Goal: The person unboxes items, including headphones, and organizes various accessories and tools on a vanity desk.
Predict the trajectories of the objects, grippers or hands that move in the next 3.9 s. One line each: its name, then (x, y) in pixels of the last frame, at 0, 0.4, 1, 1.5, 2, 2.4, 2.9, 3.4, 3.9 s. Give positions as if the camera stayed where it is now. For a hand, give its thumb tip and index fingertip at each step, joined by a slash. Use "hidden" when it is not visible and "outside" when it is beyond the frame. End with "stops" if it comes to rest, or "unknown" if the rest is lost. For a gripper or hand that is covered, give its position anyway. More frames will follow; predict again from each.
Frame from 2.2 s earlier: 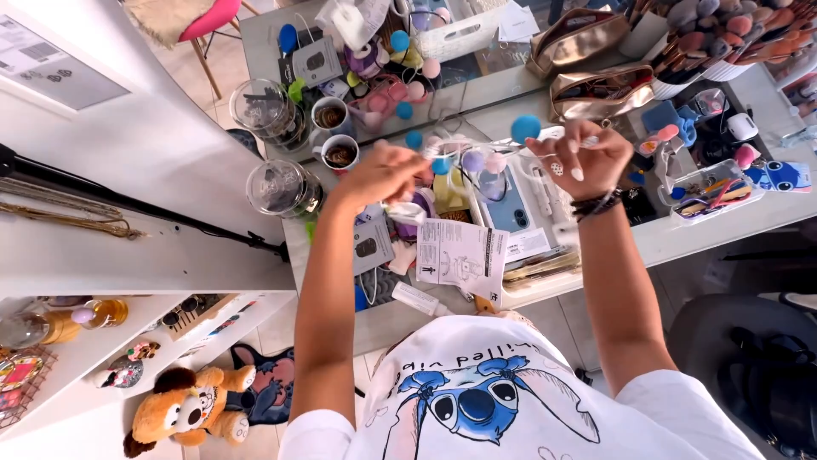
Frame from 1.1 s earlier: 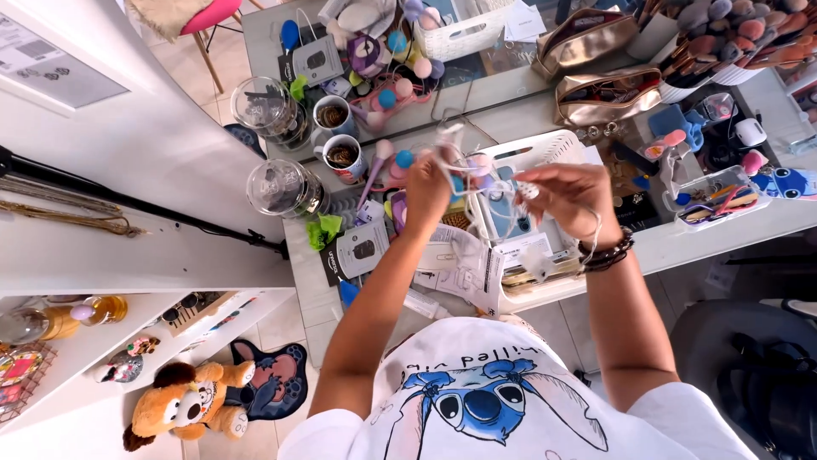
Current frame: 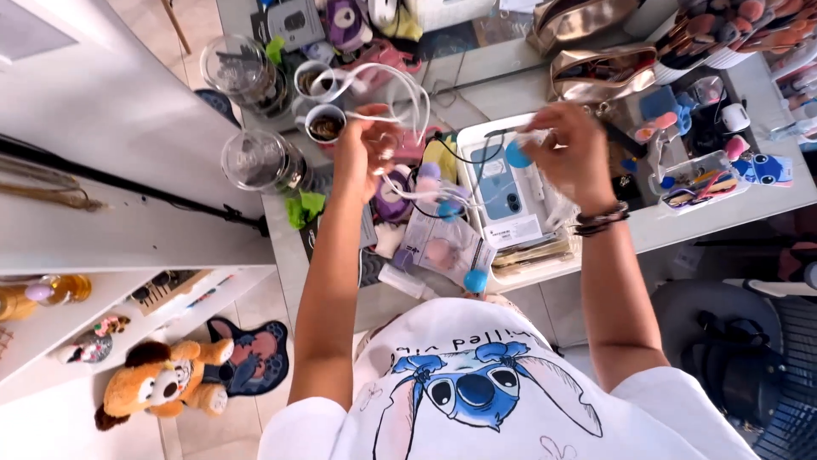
pastel ball string lights: (449, 204) (440, 252) (453, 196) (586, 139) (513, 161) (559, 176) (505, 165) (473, 199) (313, 162)
white wired mouse: hidden hidden (441, 174) (386, 142) (412, 136) stops
black cable: (483, 151) (483, 151) (449, 171) (479, 160) hidden hidden hidden hidden hidden
left hand: (371, 119)/(386, 112) (446, 222)/(444, 182) (367, 170)/(366, 168) (359, 168)/(356, 169) (485, 162)/(484, 116) (519, 184)/(534, 162) (515, 167)/(497, 128) (585, 76)/(532, 19) outside
right hand: (563, 113)/(552, 107) (483, 228)/(490, 201) (515, 165)/(505, 164) (662, 142)/(636, 114) (604, 98)/(589, 116) (620, 117)/(605, 122) (571, 142)/(572, 120) (504, 171)/(530, 83) (404, 210)/(394, 172)

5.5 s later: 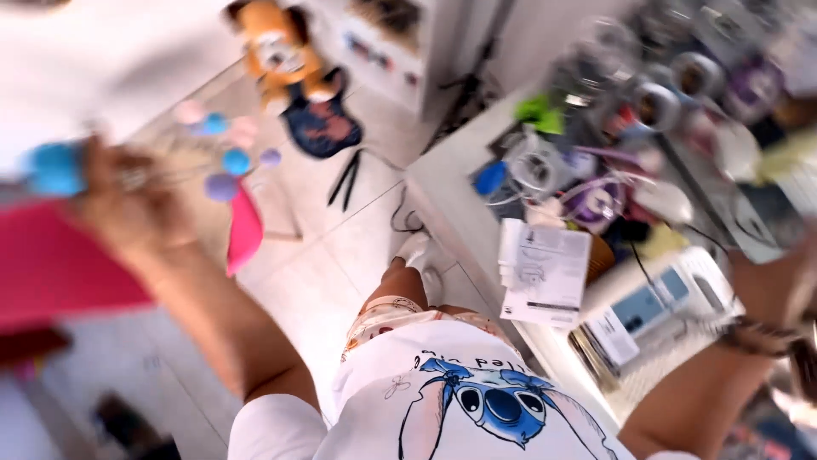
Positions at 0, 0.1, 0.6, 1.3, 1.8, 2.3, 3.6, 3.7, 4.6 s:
pastel ball string lights: (192, 156) (203, 192) (253, 377) (202, 247) (171, 230) stops
printed instruction leaflet: (545, 272) (545, 272) (545, 272) (545, 272) (545, 272) (545, 272) (466, 245) (435, 260) (162, 190)
left hand: (92, 143)/(91, 149) (100, 211)/(87, 207) outside (98, 340)/(72, 320) (125, 401)/(133, 387) (260, 428)/(288, 417) (467, 310)/(491, 275) (436, 285)/(443, 278) (284, 229)/(294, 236)
right hand: (691, 229)/(738, 202) (566, 243)/(589, 189) (199, 375)/(206, 379) (129, 251)/(142, 238) (247, 430)/(249, 432) unknown

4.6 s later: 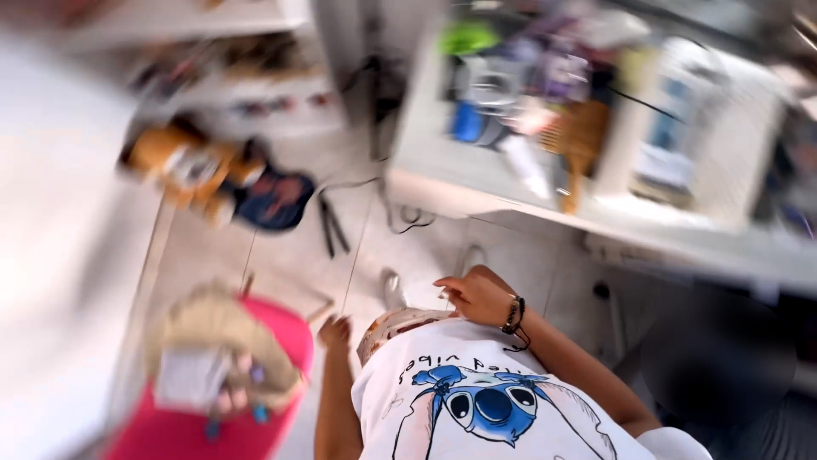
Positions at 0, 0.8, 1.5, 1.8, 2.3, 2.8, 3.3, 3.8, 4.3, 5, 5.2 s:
small paper packet: hidden hidden (388, 79) (443, 213) hidden hidden hidden hidden hidden hidden hidden
clear pink-rimmed phone case: hidden hidden hidden hidden hidden outside (602, 67) (805, 151) (815, 167) (654, 134) (655, 134)
pink phone pouch with strap: hidden hidden hidden hidden hidden (573, 30) (544, 120) (492, 81) (528, 72) stops
black cable: (667, 73) (667, 73) (667, 73) (667, 73) (667, 73) (667, 73) (667, 73) (667, 73) (667, 73) (667, 73) (627, 102)
left hand: (325, 308)/(337, 308) (514, 45)/(507, 22) (381, 90)/(368, 87) (409, 209)/(390, 190) (494, 132)/(483, 104) (482, 116)/(474, 80) (594, 30)/(636, 43) (551, 89)/(553, 99) (628, 100)/(629, 75) (641, 143)/(624, 145) (631, 145)/(614, 152)
right hand: (452, 297)/(439, 284) (671, 179)/(665, 162) (620, 122)/(614, 108) (599, 80)/(591, 69) (545, 43)/(564, 0) outside (625, 33)/(629, 20) outside (806, 186)/outside (660, 153)/(669, 131) (658, 156)/(664, 131)

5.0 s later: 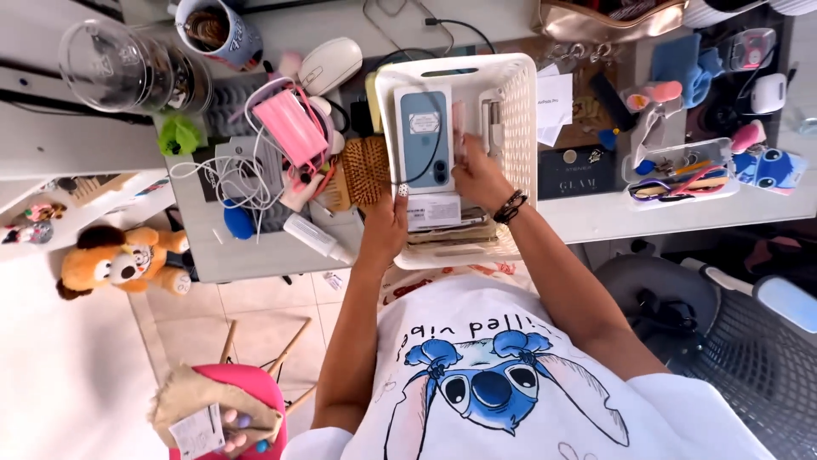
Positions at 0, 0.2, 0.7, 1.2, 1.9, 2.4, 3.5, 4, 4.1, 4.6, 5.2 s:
clear pink-rimmed phone case: (460, 134) (459, 135) (424, 131) stops
black cable: (411, 128) (384, 141) (339, 174) (344, 187) stops
white AirPods booklet: (553, 102) (553, 102) (553, 102) (553, 102) (553, 102) (542, 98) (534, 136) (559, 170) (530, 185) (427, 154) (423, 135)
left hand: (405, 193)/(399, 191) (401, 194)/(397, 199) (351, 183)/(354, 164) (354, 206)/(347, 181) (418, 232)/(380, 193) (422, 235)/(381, 197) (418, 212)/(405, 184) (515, 184)/(517, 158) (505, 190)/(505, 159) (414, 171)/(398, 139) (412, 149)/(398, 126)
right hand: (460, 167)/(466, 133) (458, 172)/(461, 135) (443, 148)/(451, 116) (437, 144)/(467, 114) (582, 131)/(617, 97) (534, 131)/(568, 85) (538, 140)/(537, 110) (573, 179)/(580, 153) (540, 188)/(540, 163) (450, 170)/(453, 110) (446, 146)/(432, 122)

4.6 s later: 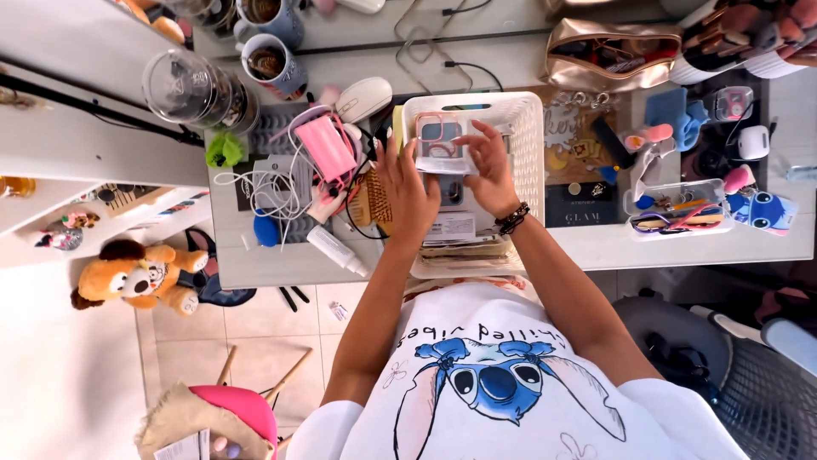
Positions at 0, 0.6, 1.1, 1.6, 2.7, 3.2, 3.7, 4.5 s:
white AirPods booklet: (443, 162) (439, 149) (486, 184) (438, 192) (437, 195) (553, 135) (493, 129) (496, 144)
white AirPods box lid: (451, 227) (451, 227) (451, 227) (451, 227) (441, 217) (453, 203) (470, 200) (482, 208)
white AirPods box base: hidden hidden hidden hidden (436, 214) (450, 213) (455, 217) (466, 225)
left hand: (431, 178)/(419, 147) (429, 162)/(418, 140) (434, 233)/(427, 190) (425, 231)/(425, 199) (425, 229)/(416, 194) (430, 228)/(422, 189) (424, 174)/(468, 172) (438, 186)/(486, 187)
right hand: (462, 179)/(468, 125) (460, 159)/(448, 136) (516, 186)/(491, 174) (463, 196)/(446, 183) (465, 202)/(449, 189) (555, 177)/(560, 161) (463, 237)/(506, 153) (479, 255)/(499, 169)

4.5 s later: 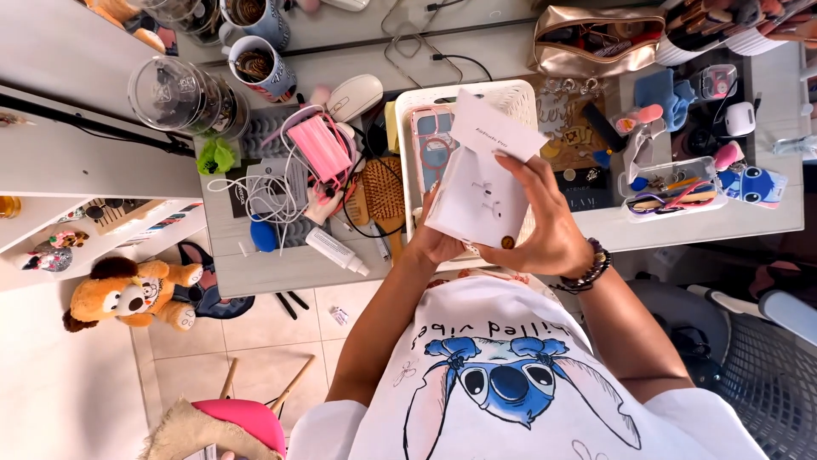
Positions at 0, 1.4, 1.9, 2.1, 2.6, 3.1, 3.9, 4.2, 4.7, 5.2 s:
white AirPods booklet: (495, 130) (624, 87) (601, 126) (609, 114) (491, 98) (489, 102) (492, 110) (513, 105) (756, 134) (798, 110)
white AirPods box lid: (483, 198) (542, 189) (567, 173) stops
white AirPods box base: (466, 217) (463, 195) (466, 173) (453, 159) (455, 158) (458, 160) (453, 170) (464, 163) (671, 153) (715, 145)
coiled white charging cable: hidden (471, 176) (471, 176) (471, 176) (471, 176) (470, 128) (462, 119) (446, 99) (657, 107) (703, 76)
left hand: (436, 180)/(483, 178) (430, 180)/(481, 175) (436, 178)/(449, 156) (434, 155)/(429, 136) (439, 155)/(435, 131) (479, 157)/(421, 136) (435, 144)/(432, 138) (393, 124)/(404, 122) (599, 96)/(586, 107) (599, 137)/(583, 91)
right hand: (484, 244)/(501, 155) (548, 233)/(604, 130) (550, 188)/(597, 142) (552, 174)/(590, 134) (482, 157)/(490, 115) (481, 162)/(489, 114) (479, 166)/(492, 124) (494, 169)/(509, 122) (696, 174)/(735, 143) (752, 165)/(781, 128)

